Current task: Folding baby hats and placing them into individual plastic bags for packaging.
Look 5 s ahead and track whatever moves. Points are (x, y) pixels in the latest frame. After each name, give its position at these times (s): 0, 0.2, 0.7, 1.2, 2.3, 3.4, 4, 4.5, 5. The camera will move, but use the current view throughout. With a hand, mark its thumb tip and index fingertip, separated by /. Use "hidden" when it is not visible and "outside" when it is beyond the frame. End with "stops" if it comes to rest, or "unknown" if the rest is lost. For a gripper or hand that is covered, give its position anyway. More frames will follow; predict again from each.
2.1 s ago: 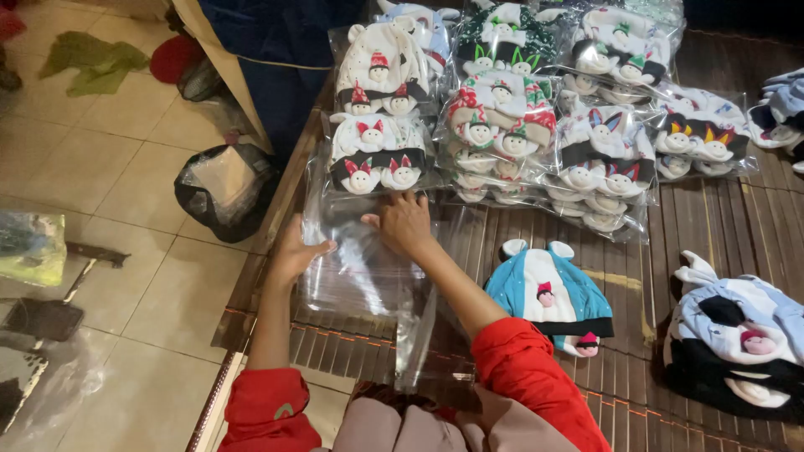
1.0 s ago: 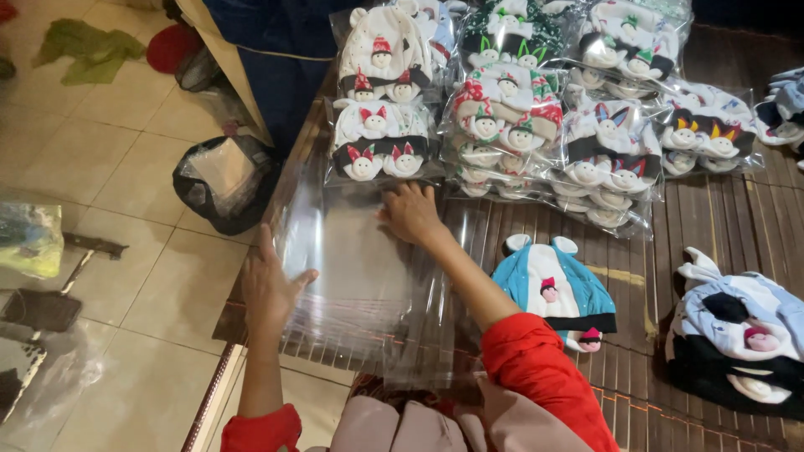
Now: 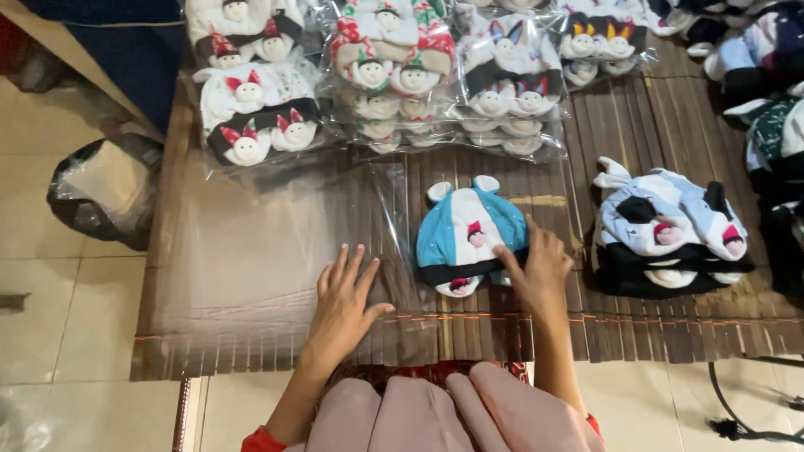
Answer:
turquoise and white baby hat set: (471, 236) (476, 239) (529, 249) (511, 245) (543, 244) (477, 298) (455, 276) (467, 287) (464, 293)
clear plastic bag: (371, 257) (378, 251) (405, 246) (408, 248) (389, 249) (367, 251) (421, 240) (438, 235) (447, 246)
left hand: (394, 308)/(377, 263) (397, 307)/(384, 260) (399, 304)/(398, 263) (431, 309)/(424, 260) (416, 296)/(417, 285) (414, 312)/(437, 278) (453, 334)/(482, 296) (437, 335)/(466, 300) (454, 353)/(461, 324)
right hand: (494, 250)/(528, 218) (498, 254)/(533, 213) (555, 262)/(582, 227) (466, 302)/(493, 255) (538, 290)/(555, 256) (492, 353)/(485, 312) (463, 340)/(480, 293) (504, 317)/(497, 293) (514, 310)/(519, 279)

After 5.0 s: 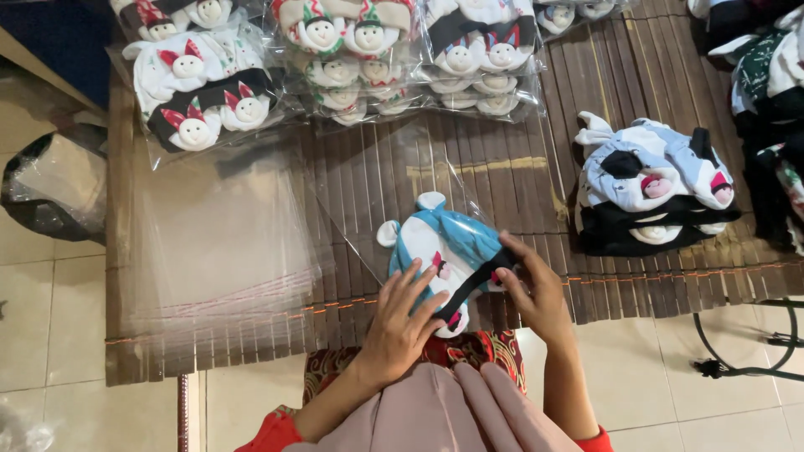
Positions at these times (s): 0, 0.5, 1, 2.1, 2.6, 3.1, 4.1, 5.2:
turquoise and white baby hat set: (447, 260) (448, 253) (452, 246) (447, 231) (444, 228) (440, 212) stops
clear plastic bag: (417, 220) (433, 216) (444, 215) (445, 213) (441, 217) (435, 218) (437, 226) (441, 239)
left hand: (442, 322)/(446, 294) (419, 296)/(412, 274) (426, 308)/(413, 262) (456, 339)/(447, 332) (456, 345)/(459, 328) (454, 348)/(460, 329) (452, 350)/(460, 332) (396, 272)/(362, 239)
right hand: (500, 273)/(504, 241) (504, 268)/(514, 256) (497, 286)/(504, 249) (449, 306)/(441, 276) (432, 299)/(430, 280) (420, 272)/(428, 269) (415, 270)/(421, 255) (506, 262)/(520, 244)

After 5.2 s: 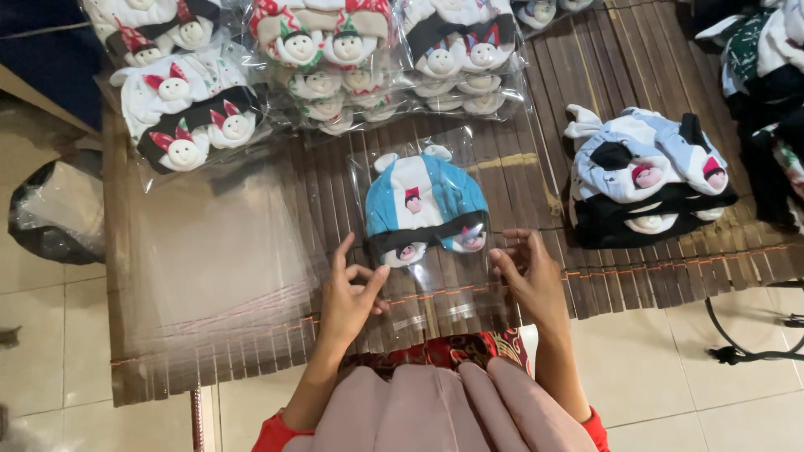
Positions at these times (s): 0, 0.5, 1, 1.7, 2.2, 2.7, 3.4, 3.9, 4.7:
turquoise and white baby hat set: (425, 207) (435, 210) (436, 215) (437, 213) (434, 206) (428, 206) (432, 201) (435, 202) (433, 225)
clear plastic bag: (427, 236) (438, 233) (439, 237) (440, 234) (435, 206) (427, 203) (432, 199) (433, 201) (433, 217)
left hand: (384, 272)/(350, 241) (363, 270)/(345, 241) (382, 280)/(359, 237) (385, 282)/(361, 227) (377, 259)/(363, 213) (378, 268)/(378, 254) (368, 236)/(353, 220) (403, 241)/(376, 204) (400, 254)/(376, 222)
right hand: (493, 254)/(507, 236) (508, 256)/(517, 230) (506, 263)/(514, 229) (494, 273)/(501, 225) (506, 246)/(518, 198) (489, 250)/(487, 240) (503, 235)/(512, 221) (500, 226)/(517, 205) (487, 247)/(509, 202)

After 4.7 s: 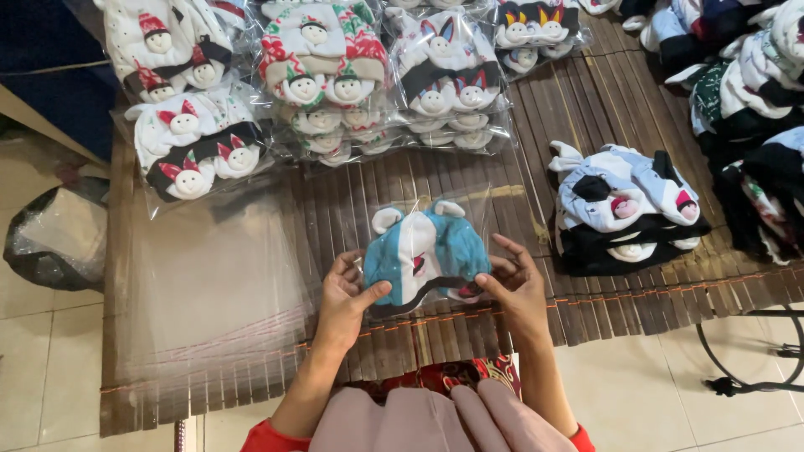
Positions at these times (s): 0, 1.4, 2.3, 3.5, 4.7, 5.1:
turquoise and white baby hat set: (425, 257) (424, 274) (445, 240) outside outside outside
clear plastic bag: (425, 250) (422, 265) (435, 233) outside outside outside
left hand: (394, 285)/(370, 254) (405, 285)/(393, 254) (427, 276)/(411, 248) (387, 245)/(393, 226) (385, 256)/(392, 242) (385, 253)/(392, 239)
right hand: (477, 279)/(497, 236) (477, 283)/(486, 238) (461, 267)/(467, 243) (615, 28)/(612, 33) (579, 2)/(637, 32) outside

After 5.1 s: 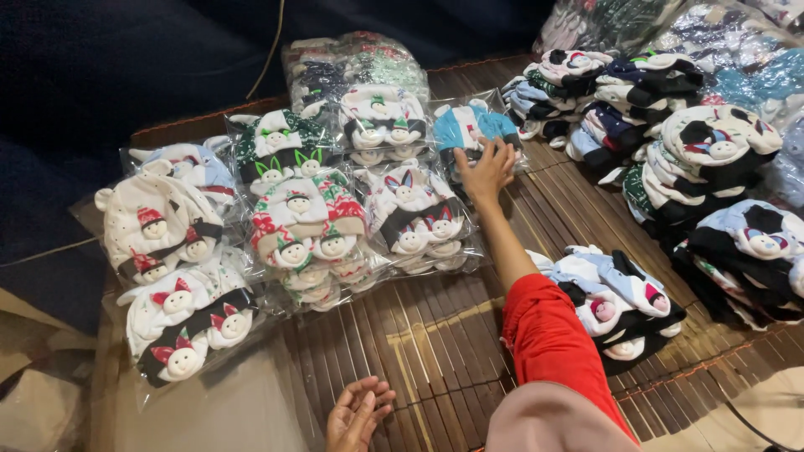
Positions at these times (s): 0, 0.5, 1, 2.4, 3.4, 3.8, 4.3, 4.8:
turquoise and white baby hat set: (475, 133) (476, 138) (480, 164) stops
clear plastic bag: (475, 129) (476, 134) (480, 166) stops
light blue and white baby hat: (605, 286) (605, 286) (605, 286) (595, 303) (427, 396) (416, 390) (420, 383) (415, 378)
light blue baby bootie: (592, 303) (592, 303) (592, 303) (575, 312) (411, 414) (387, 403) (381, 399) (390, 408)
light blue baby bootie: (643, 289) (643, 289) (643, 289) (636, 299) (459, 391) (449, 383) (478, 366) (455, 397)
left hand: (368, 400)/(374, 381) (369, 399)/(375, 381) (374, 402)/(379, 383) (557, 324)/(545, 322) (402, 428)/(367, 380) (442, 448)/(435, 410) (440, 415)/(437, 395) (429, 380)/(422, 377)
right hand: (454, 151)/(479, 140) (497, 169)/(512, 173) (473, 195)/(482, 181) (642, 307)/(658, 298) (456, 400)/(479, 363) (451, 431)/(441, 396) (483, 371)/(479, 362) (456, 419)/(444, 408)

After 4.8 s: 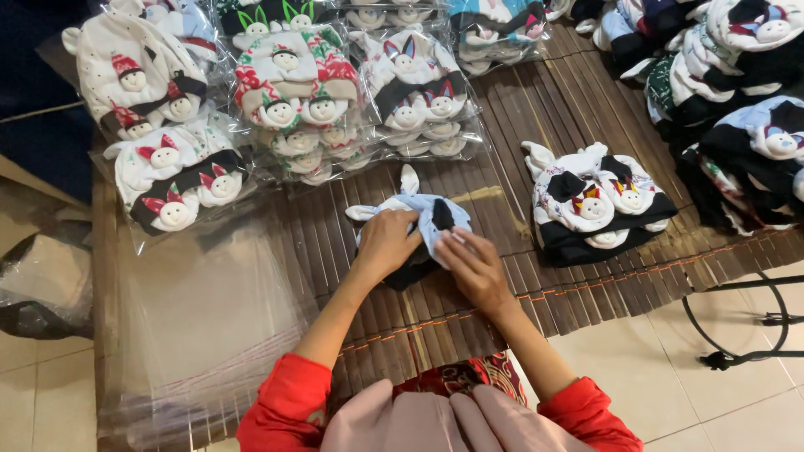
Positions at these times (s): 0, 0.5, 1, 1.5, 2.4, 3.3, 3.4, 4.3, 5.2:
light blue baby bootie: (385, 247) (393, 253) (400, 260) (440, 221) hidden (423, 291) (421, 291) stops
light blue baby bootie: (445, 227) (446, 238) (447, 250) (448, 262) (448, 262) (447, 267) stops
left hand: (423, 228)/(415, 229) (438, 230)/(434, 221) (402, 285)/(400, 228) (408, 274)/(408, 278) (401, 269)/(416, 258) (419, 295)/(410, 286) (420, 297)/(414, 282) (421, 299)/(405, 286) (413, 293)/(414, 270)
right hand: (443, 252)/(433, 241) (438, 262)/(430, 255) (447, 274)/(435, 263) (458, 232)/(458, 224) (406, 288)/(400, 281) (464, 264)/(460, 256) (452, 264)/(454, 254) (445, 275)/(452, 260) (447, 271)/(457, 249)

